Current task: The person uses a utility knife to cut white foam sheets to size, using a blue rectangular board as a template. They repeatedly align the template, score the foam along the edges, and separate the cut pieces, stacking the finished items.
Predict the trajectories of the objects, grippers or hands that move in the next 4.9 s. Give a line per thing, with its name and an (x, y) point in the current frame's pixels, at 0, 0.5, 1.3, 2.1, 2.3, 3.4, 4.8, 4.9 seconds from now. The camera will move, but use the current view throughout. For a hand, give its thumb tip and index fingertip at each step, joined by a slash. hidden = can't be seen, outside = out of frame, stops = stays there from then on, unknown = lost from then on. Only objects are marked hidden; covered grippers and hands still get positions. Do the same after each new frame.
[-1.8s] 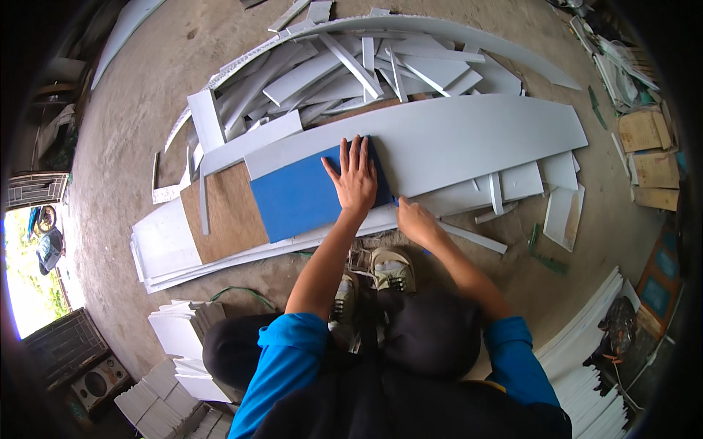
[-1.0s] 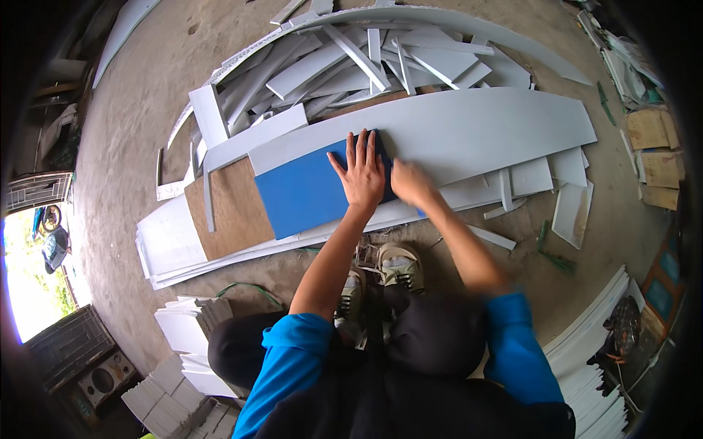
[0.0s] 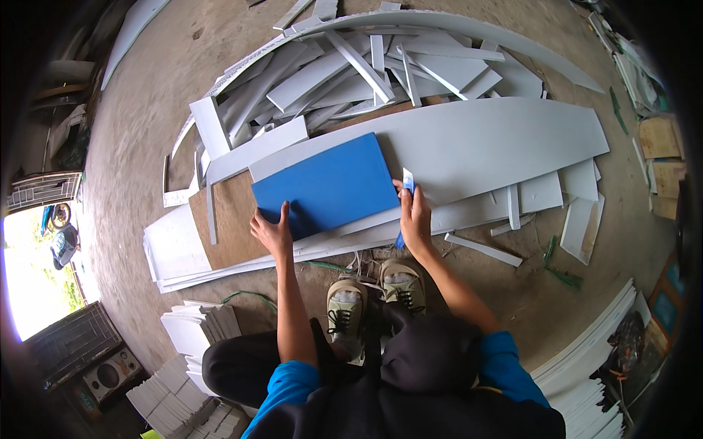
blue rectangular template board: (326, 184) (322, 169) (323, 170) stops
blue utility knife: (408, 189) (404, 177) (401, 178) (401, 177) (401, 177) (405, 182) (386, 137) (384, 137)
left hand: (287, 203)/(256, 208) (285, 189)/(251, 191) (285, 187)/(250, 187) (286, 187)/(250, 186) (286, 186)/(250, 185) (364, 123)/(355, 123) stops
right hand: (405, 192)/(402, 185) (400, 179)/(397, 171) (398, 179)/(395, 172) (400, 177)/(394, 168) (400, 176)/(395, 169) (388, 159)/(395, 158) (382, 135)/(391, 135) (380, 132)/(389, 132)

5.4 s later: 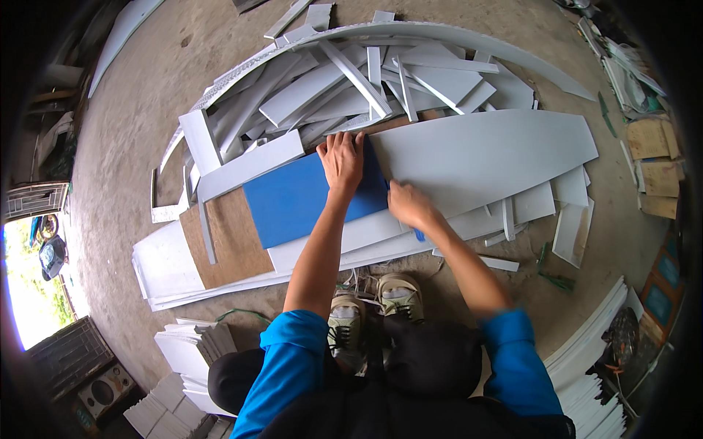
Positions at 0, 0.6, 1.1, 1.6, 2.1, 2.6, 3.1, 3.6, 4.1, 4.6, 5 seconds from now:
blue rectangular template board: (316, 191) (318, 191) (316, 191) (309, 176) (308, 177) (307, 180) (309, 179) (307, 179) stops
blue utility knife: (406, 213) (378, 149) (402, 200) (407, 221) (407, 224) (404, 221) (404, 224) (401, 214) (400, 214) (403, 231) (402, 224)
long white foam sheet: (461, 164) (461, 164) (461, 164) (458, 140) (460, 147) stops
left hand: (361, 136)/(352, 138) (358, 134)/(352, 140) (360, 135)/(351, 138) (351, 122)/(342, 123) (391, 209)/(386, 177) (392, 208)/(387, 176) (391, 209)/(387, 177) (392, 217)/(384, 179) (393, 217)/(386, 177) (391, 216)/(385, 179) (389, 212)/(384, 173)
right hand: (396, 195)/(397, 194) (376, 152)/(383, 148) (393, 183)/(394, 183) (399, 208)/(400, 206) (398, 209)/(403, 205) (400, 223)/(407, 219) (402, 229)/(408, 221) (401, 220)/(408, 214) (398, 217)/(406, 212) (398, 219)/(403, 212) (401, 230)/(407, 222)

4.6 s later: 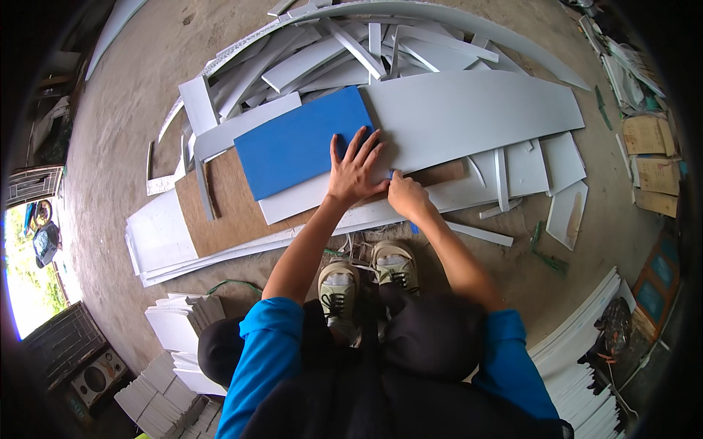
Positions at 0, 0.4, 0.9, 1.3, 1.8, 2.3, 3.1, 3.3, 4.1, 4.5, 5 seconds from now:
blue rectangular template board: (308, 142) (306, 137) (308, 142) (305, 148) (283, 176) (280, 152) (267, 146) (264, 149) (261, 154) (256, 157) (283, 162)
blue utility knife: (400, 198) (400, 190) (419, 125) (446, 126) (412, 148) (422, 99) (426, 155) (416, 148) (397, 154) (395, 156) (400, 167)
long white foam sheet: (457, 116) (457, 116) (457, 115) (475, 120) (475, 120) (484, 111) (495, 108) (495, 108) (493, 106) (490, 104) (488, 104)
short white foam panel: hidden hidden hidden (341, 190) (344, 186) (356, 164) (344, 139) (344, 141) (310, 122) (298, 122) (285, 119)
left hand: (388, 181)/(384, 143) (387, 176)/(382, 138) (367, 106)/(337, 87) (364, 112)/(346, 85) (345, 133)/(334, 103) (365, 112)/(351, 77) (371, 113)/(360, 81) (370, 118)/(360, 88) (370, 114)/(362, 93) (374, 118)/(363, 88) (388, 115)/(376, 95)
right hand: (395, 185)/(400, 179) (398, 196)/(404, 189) (415, 132)/(419, 131) (430, 135)/(435, 105) (405, 152)/(411, 118) (422, 121)/(420, 121) (410, 151)/(418, 148) (401, 142)/(410, 141) (396, 159)/(400, 155) (392, 160)/(398, 156) (398, 166)/(407, 167)

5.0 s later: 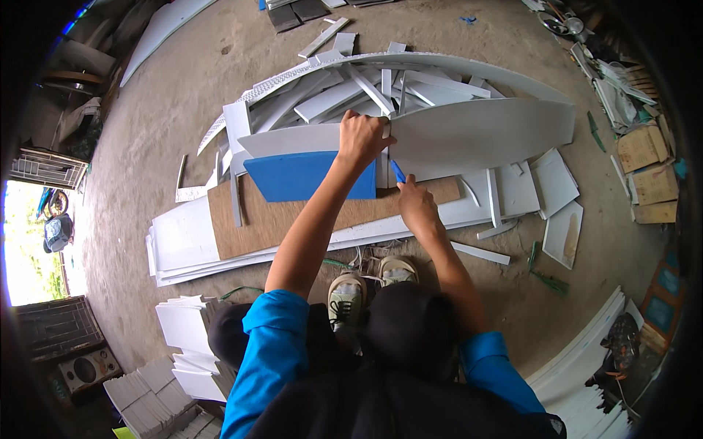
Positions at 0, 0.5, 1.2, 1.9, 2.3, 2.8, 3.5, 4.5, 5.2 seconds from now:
blue rectangular template board: (309, 177) (307, 179) (315, 172) (324, 171) (323, 171) (322, 190) (271, 164) (293, 172) (329, 193)
blue utility knife: (399, 173) (394, 193) (417, 204) (404, 212) stops
short white foam panel: (313, 143) (311, 147) (324, 132) (322, 131) (316, 130) (315, 170) (313, 131) (342, 161) (371, 184)
left hand: (393, 143)/(384, 128) (396, 144)/(385, 132) (323, 146)/(306, 115) (282, 168)/(265, 164) (276, 176)/(260, 166) (280, 209)/(255, 200) (243, 160)/(233, 141) (277, 192)/(249, 168) (308, 196)/(290, 182)
right hand: (401, 184)/(409, 186) (394, 203)/(401, 203) (420, 216)/(426, 214) (375, 162)/(387, 141) (374, 146)/(383, 133) (374, 182)/(383, 170) (366, 129)/(373, 101) (302, 129)/(290, 109) (346, 178)/(353, 151)

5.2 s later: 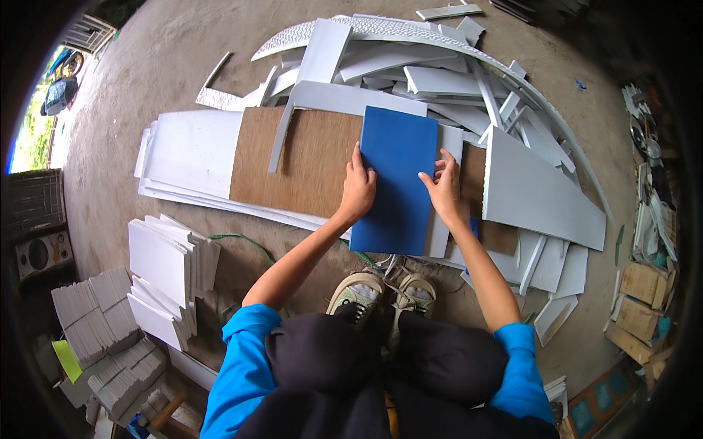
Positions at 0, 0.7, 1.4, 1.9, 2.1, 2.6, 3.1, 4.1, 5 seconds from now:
blue utility knife: (473, 230) (473, 230) (473, 230) (473, 230) (473, 230) (473, 230) (473, 230) (481, 250) (456, 172)
left hand: (371, 172)/(356, 145) (374, 177)/(359, 146) (373, 186)/(356, 152) (357, 252)/(356, 211) (355, 251)/(354, 212) (400, 157)/(386, 118) (420, 144)/(408, 116) (393, 211)/(401, 160) (412, 235)/(417, 164)
right hand: (421, 175)/(442, 150) (427, 181)/(444, 148) (424, 180)/(442, 141) (423, 177)/(443, 137) (420, 178)/(439, 136) (415, 178)/(436, 136) (415, 183)/(435, 140) (468, 252)/(474, 242) (448, 175)/(449, 172)

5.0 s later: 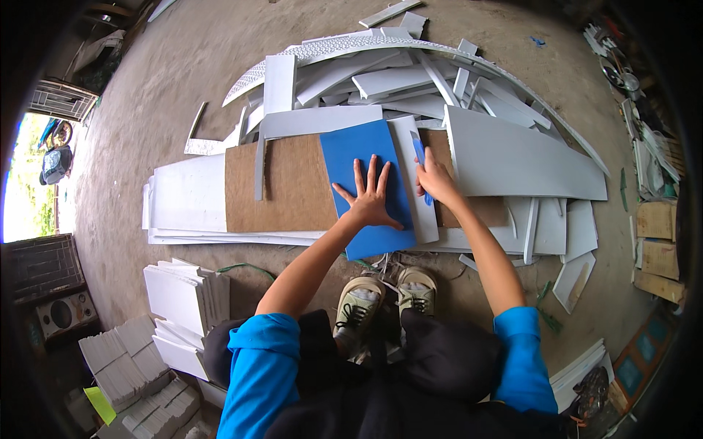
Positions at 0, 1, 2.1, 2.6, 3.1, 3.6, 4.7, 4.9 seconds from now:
blue rectangular template board: (369, 189) hidden hidden (369, 185) (365, 167) stops
blue utility knife: (421, 160) (425, 247) (413, 176) (430, 259) (420, 214) (426, 228) (404, 162) (425, 222)
short white foam panel: (413, 181) (413, 181) (413, 181) (418, 178) (414, 158) stops
right hand: (417, 166)/(418, 163) (420, 240)/(424, 240) (400, 166)/(404, 173) (419, 240)/(422, 242) (417, 213)/(423, 214) (423, 232)/(430, 230) (391, 144)/(393, 154) (423, 224)/(429, 223)

